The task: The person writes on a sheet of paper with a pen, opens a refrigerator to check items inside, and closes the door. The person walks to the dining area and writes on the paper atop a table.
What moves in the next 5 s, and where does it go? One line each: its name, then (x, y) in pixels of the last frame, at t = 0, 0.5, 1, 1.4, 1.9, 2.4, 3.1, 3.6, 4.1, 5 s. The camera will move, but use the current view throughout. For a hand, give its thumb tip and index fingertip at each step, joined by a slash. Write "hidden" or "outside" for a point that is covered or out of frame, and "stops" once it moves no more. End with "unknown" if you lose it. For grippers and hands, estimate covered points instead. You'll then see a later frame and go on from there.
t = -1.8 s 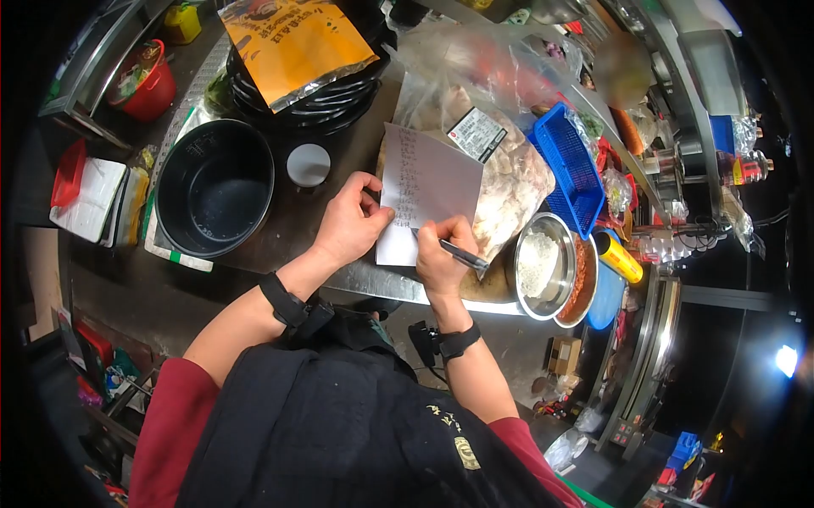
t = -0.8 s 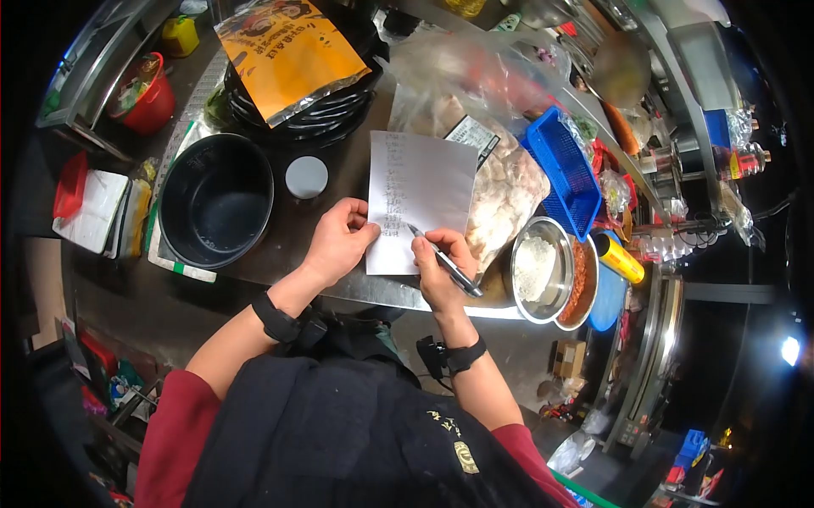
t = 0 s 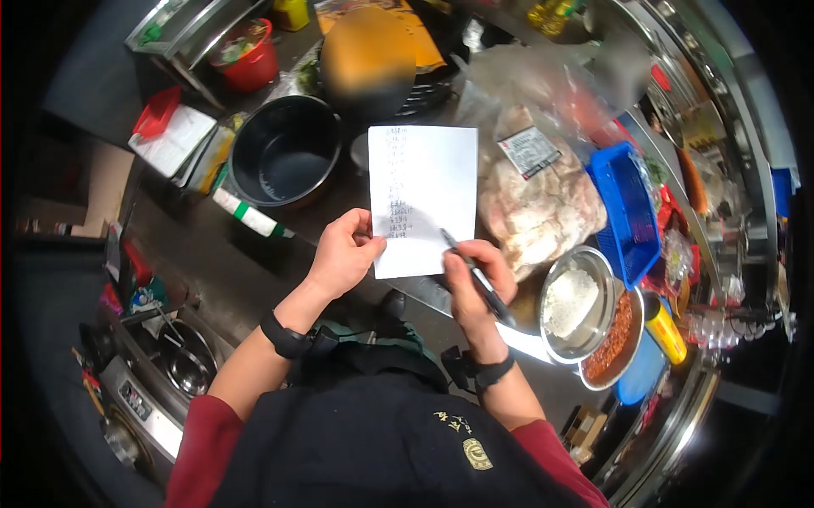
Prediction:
white sheet of paper with handwritten list: (424, 201) (228, 228) (119, 277) (108, 242) (95, 205) (79, 189) (72, 168) (59, 169) (50, 165) (57, 167)
black pen: (477, 276) (328, 232) (142, 259) (123, 194) (103, 183) (84, 175) (77, 149) (61, 151) stops
left hand: (381, 241)/(381, 228) (215, 286)/(208, 272) (127, 319)/(123, 310) (109, 277)/(108, 273) (90, 235)/(91, 234) (75, 216)/(75, 216) (39, 195)/(38, 193) unknown
right hand: (452, 254)/(460, 246) (280, 226)/(285, 211) (130, 271)/(135, 265) (118, 206)/(120, 201) (97, 199)/(102, 198) (83, 188)/(86, 189) (73, 162)/(76, 162) (59, 164)/(61, 163) (50, 160)/(52, 161) (57, 162)/(57, 162)

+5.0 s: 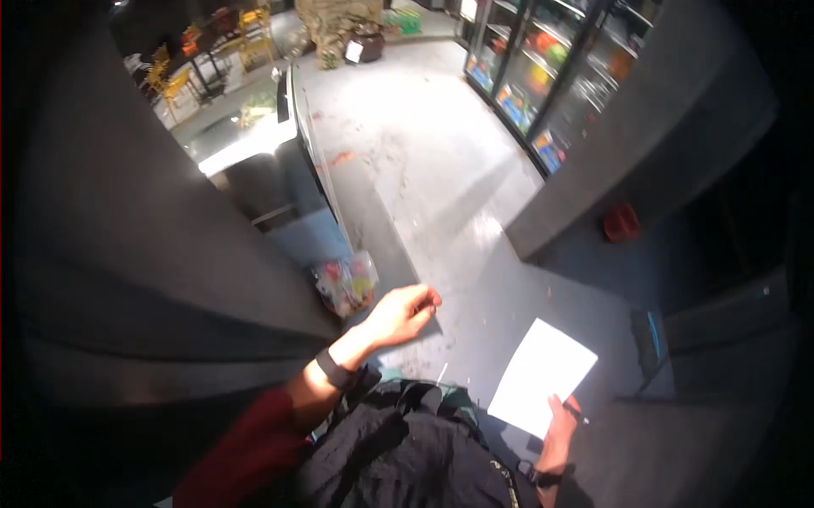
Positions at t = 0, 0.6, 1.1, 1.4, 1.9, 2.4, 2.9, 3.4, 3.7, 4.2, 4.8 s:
white sheet of paper with handwritten list: (542, 377) (498, 150) (419, 66) (371, 40) (331, 23) (298, 20) (253, 34) (217, 52) (199, 65) (138, 107) (122, 128)
black pen: (572, 411) (533, 146) (454, 61) (430, 46) (371, 17) (321, 10) (265, 25) (220, 43) (204, 56) (140, 98) (125, 116)
left hand: (429, 311)/(432, 304) (398, 146)/(396, 148) (398, 51)/(402, 63) (356, 41)/(356, 53) (317, 25)/(321, 28) (286, 21)/(291, 23) (248, 35)/(246, 37) (195, 59)/(195, 61) (174, 83)/(177, 84) (134, 114)/(135, 116) (96, 157)/(97, 160)
right hand: (550, 396)/(553, 385) (514, 149)/(511, 148) (435, 69)/(438, 68) (418, 52)/(419, 53) (364, 21)/(363, 22) (312, 15)/(313, 18) (261, 29)/(261, 32) (218, 50)/(215, 52) (201, 63)/(199, 67) (139, 102)/(138, 104) (122, 123)/(123, 124)

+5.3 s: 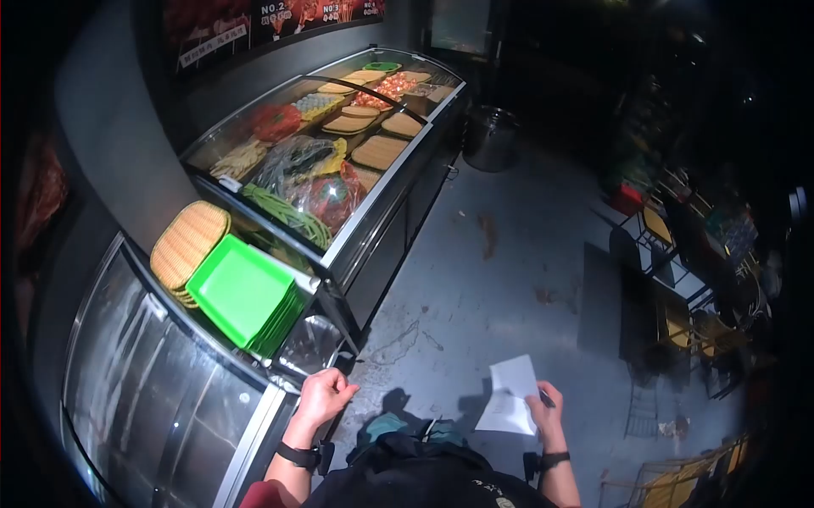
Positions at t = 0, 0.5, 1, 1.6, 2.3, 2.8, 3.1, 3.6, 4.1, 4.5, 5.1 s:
white sheet of paper with handwritten list: (511, 396) (546, 369) (518, 272) (481, 181) (433, 105) (426, 145) (490, 179) (543, 287) (500, 370) (410, 382) (428, 400)
black pen: (544, 398) hidden hidden hidden (454, 99) (410, 136) (481, 183) (521, 279) (457, 349) (376, 312) (396, 334)
left hand: (358, 389)/(339, 393) (391, 260)/(383, 261) (372, 279)/(369, 283) (395, 273)/(393, 279) (411, 249)/(411, 258) (503, 271)/(505, 274) (536, 249)/(530, 264) (569, 301)/(564, 317) (541, 398)/(543, 406) (442, 431)/(432, 439) (454, 430)/(440, 433)
right hand: (529, 398)/(532, 388) (555, 374)/(561, 370) (537, 280)/(540, 282) (492, 176)/(490, 175) (443, 104)/(441, 104) (410, 144)/(408, 146) (498, 182)/(496, 189) (533, 274)/(534, 283) (471, 347)/(472, 358) (393, 325)/(394, 328) (410, 348)/(405, 353)

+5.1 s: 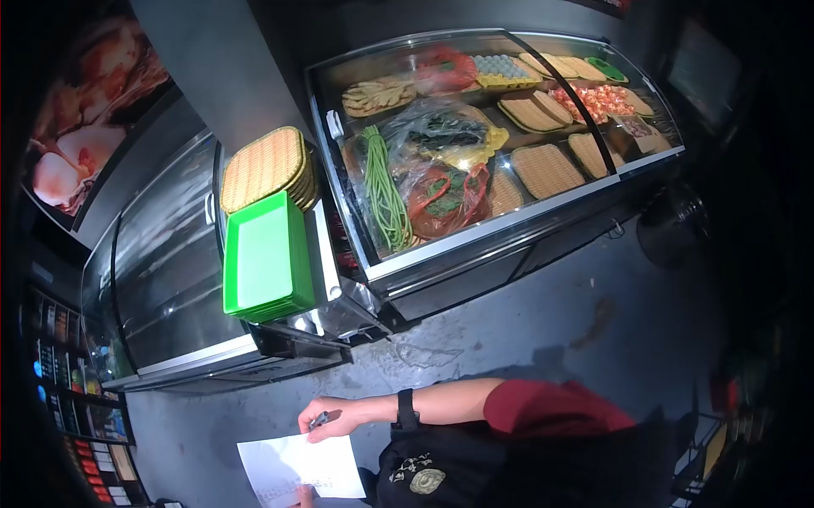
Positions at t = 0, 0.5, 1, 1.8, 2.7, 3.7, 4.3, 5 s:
white sheet of paper with handwritten list: (300, 471) (298, 476) (305, 468) (316, 472) (325, 473) (337, 475) (338, 486) (337, 484)
black pen: (322, 419) (320, 428) (319, 427) (324, 432) (328, 434) (337, 435) (338, 445) (338, 442)
left hand: (307, 494)/(298, 485) (299, 502)/(290, 498) (292, 494)/(290, 486) (305, 499)/(295, 489) (314, 496)/(314, 493) (328, 494)/(318, 490) (326, 503)/(324, 498) (323, 500)/(325, 495)
right hand: (313, 442)/(311, 438) (315, 452)/(314, 449) (307, 451)/(314, 448) (313, 456)/(315, 454) (319, 452)/(316, 450) (328, 456)/(320, 452) (330, 467)/(325, 465) (329, 464)/(324, 462)

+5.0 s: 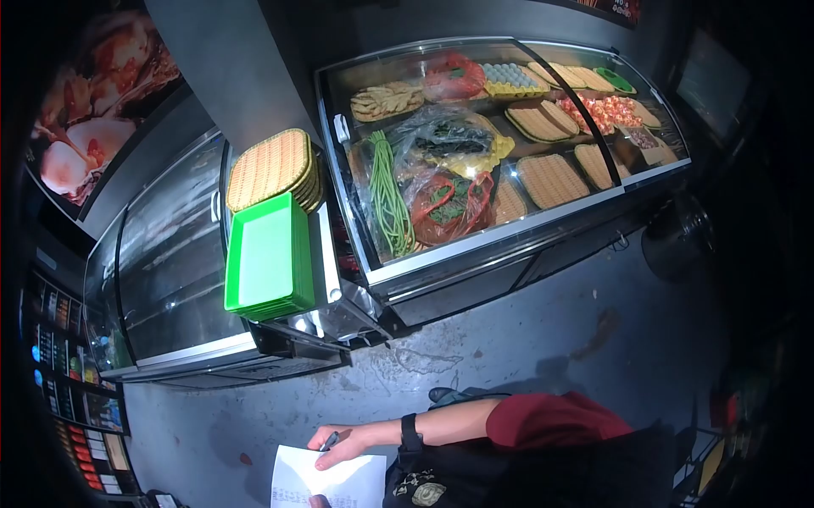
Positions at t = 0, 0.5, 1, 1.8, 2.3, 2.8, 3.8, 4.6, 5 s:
white sheet of paper with handwritten list: (327, 484) (312, 486) (317, 492) (318, 485) outside outside hidden hidden hidden
black pen: (331, 442) (329, 442) (317, 440) (318, 431) (316, 466) outside hidden hidden hidden
left hand: (312, 498)/(315, 494) (303, 503)/(303, 496) (318, 500)/(318, 495) (329, 491)/(325, 488) outside outside unknown
right hand: (320, 464)/(315, 461) (319, 464)/(318, 461) (310, 463)/(314, 461) (317, 451)/(315, 451) (316, 490)/(317, 490) outside unknown

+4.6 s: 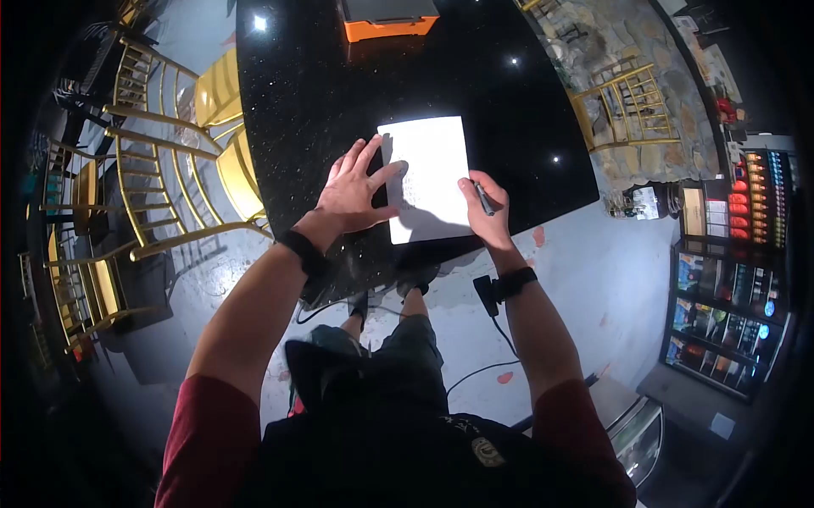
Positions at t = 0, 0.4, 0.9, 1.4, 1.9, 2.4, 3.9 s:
black pen: (483, 198) (454, 207) (444, 221) (443, 223) (443, 222) (447, 223) (450, 225)
right hand: (462, 181)/(463, 178) (435, 188)/(424, 188) (413, 202)/(431, 210) (415, 201)/(429, 211) (414, 200)/(430, 210) (417, 201)/(434, 209) (423, 202)/(436, 210)

